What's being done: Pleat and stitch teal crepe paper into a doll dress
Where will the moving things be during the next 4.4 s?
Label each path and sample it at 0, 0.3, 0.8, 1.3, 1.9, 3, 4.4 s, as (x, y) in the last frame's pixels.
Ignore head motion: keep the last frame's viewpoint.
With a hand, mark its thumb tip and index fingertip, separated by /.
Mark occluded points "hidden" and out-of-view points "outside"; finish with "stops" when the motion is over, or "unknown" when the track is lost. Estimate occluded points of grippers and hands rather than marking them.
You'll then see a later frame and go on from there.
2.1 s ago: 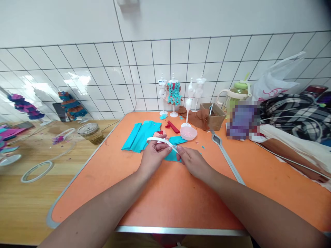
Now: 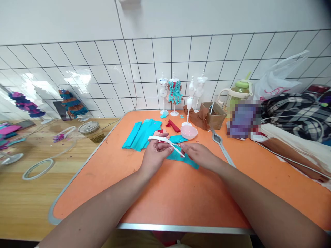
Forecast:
white double-sided tape roll: (161, 139) (163, 139) (160, 137) (161, 136) (163, 136) (157, 133) (153, 132)
small black thread snips: (182, 147) (191, 145) (187, 149) (183, 149) hidden hidden hidden
left hand: (175, 148)/(167, 133) (174, 147)/(169, 133) (172, 143)/(174, 141) (173, 147)/(168, 133) (175, 150)/(168, 130) (172, 145)/(160, 126) (167, 139)/(168, 131)
right hand: (181, 145)/(185, 158) (182, 146)/(181, 143) (178, 152)/(179, 154) (177, 151)/(179, 157) (176, 150)/(179, 161) (180, 151)/(182, 154) (179, 155)/(175, 146)

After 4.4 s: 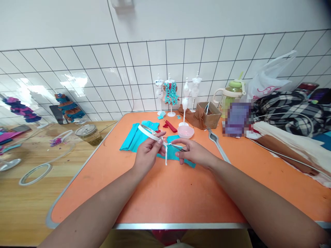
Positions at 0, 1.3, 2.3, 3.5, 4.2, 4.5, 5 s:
white double-sided tape roll: (149, 133) (159, 140) (163, 140) (158, 136) stops
left hand: (163, 140)/(164, 131) (170, 143)/(170, 140) (175, 155)/(170, 139) (171, 147)/(163, 133) (172, 150)/(164, 132) stops
right hand: (176, 155)/(172, 146) (172, 153)/(173, 153) (174, 154)/(179, 147) (174, 147)/(180, 162) (170, 150)/(172, 158) (170, 149)/(174, 159) (172, 149)/(177, 161)

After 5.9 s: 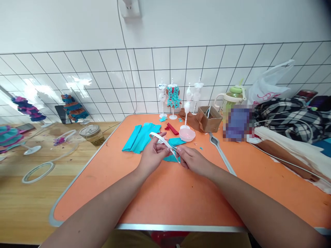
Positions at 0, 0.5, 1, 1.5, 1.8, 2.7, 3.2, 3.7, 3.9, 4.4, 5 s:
small black thread snips: (177, 149) hidden hidden hidden (194, 139) (181, 148) (183, 150) hidden hidden hidden hidden
left hand: (173, 149)/(166, 133) (173, 151)/(168, 135) (173, 150)/(166, 132) (172, 148)/(163, 130) (173, 150)/(165, 131) (172, 143)/(172, 143) (176, 151)/(172, 140) (170, 145)/(165, 133) stops
right hand: (178, 148)/(178, 159) (176, 149)/(177, 160) (175, 149)/(177, 158) (176, 151)/(177, 155) (188, 141)/(184, 140) (176, 151)/(178, 154) (176, 152)/(177, 154) (179, 146)/(178, 154) (179, 148)/(180, 160) (177, 149)/(181, 160) (175, 149)/(180, 159)

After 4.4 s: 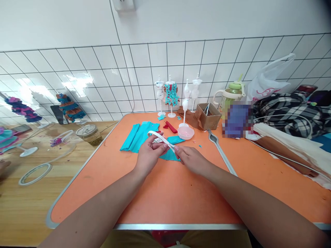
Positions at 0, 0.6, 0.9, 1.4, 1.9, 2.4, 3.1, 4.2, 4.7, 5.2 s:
white double-sided tape roll: (160, 137) (158, 136) (160, 137) (159, 136) (158, 137) (159, 135) (164, 138) (155, 133) stops
small black thread snips: hidden hidden hidden hidden hidden (188, 143) (184, 145) hidden hidden (199, 133)
left hand: (169, 145)/(163, 134) (168, 144)/(162, 134) (170, 145)/(164, 135) (170, 146)/(163, 134) (171, 146)/(161, 132) (168, 144)/(161, 129) (170, 148)/(166, 131) (167, 143)/(157, 127) (168, 144)/(158, 128) (168, 144)/(159, 130)
right hand: (175, 147)/(180, 159) (173, 148)/(178, 157) (173, 148)/(176, 158) (171, 148)/(176, 158) (171, 148)/(172, 157) (182, 145)/(182, 136) (180, 156)/(176, 151) (173, 148)/(175, 160) (172, 149)/(173, 160) (188, 134)/(184, 134)

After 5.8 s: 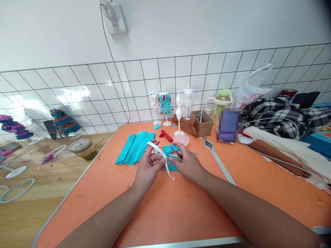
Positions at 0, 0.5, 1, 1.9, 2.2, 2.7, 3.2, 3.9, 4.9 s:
white double-sided tape roll: (157, 149) (150, 145) (153, 148) (151, 147) (150, 147) (157, 151) (156, 151) (152, 155) (149, 152)
small black thread snips: (177, 155) hidden hidden hidden (170, 155) (180, 155) (176, 157) (176, 160) hidden
left hand: (167, 159)/(157, 142) (165, 158)/(146, 138) (166, 160)/(152, 139) (167, 160)/(151, 139) (166, 158)/(148, 139) (171, 164)/(154, 141) (166, 159)/(154, 140) (170, 160)/(152, 139) (162, 154)/(148, 141)
right hand: (171, 156)/(172, 149) (170, 160)/(175, 170) (168, 163)/(174, 171) (168, 162)/(172, 170) (174, 160)/(176, 167) (171, 160)/(171, 159) (169, 160)/(171, 162) (169, 161)/(170, 162) (171, 158)/(172, 170)

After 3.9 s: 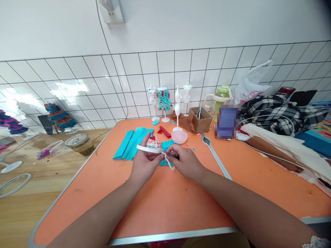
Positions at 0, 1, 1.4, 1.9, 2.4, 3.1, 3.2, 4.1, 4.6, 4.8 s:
white double-sided tape roll: (150, 149) (147, 146) (147, 147) (148, 147) (148, 147) (149, 146) (151, 147) (146, 144) (149, 146) (150, 147)
small black thread snips: (174, 155) hidden hidden hidden hidden (175, 150) (177, 149) (166, 150) hidden hidden
left hand: (167, 154)/(150, 134) (160, 149)/(146, 136) (162, 149)/(144, 136) (163, 150)/(146, 136) (163, 151)/(147, 135) (160, 152)/(153, 133) (161, 153)/(154, 134) (158, 148)/(149, 135) (163, 151)/(151, 136) (164, 153)/(152, 136)
right hand: (167, 156)/(168, 157) (169, 153)/(170, 164) (167, 154)/(169, 164) (167, 152)/(172, 164) (166, 153)/(174, 165) (171, 154)/(174, 156) (174, 151)/(176, 153) (169, 153)/(172, 162) (167, 155)/(170, 165) (166, 156)/(170, 164)

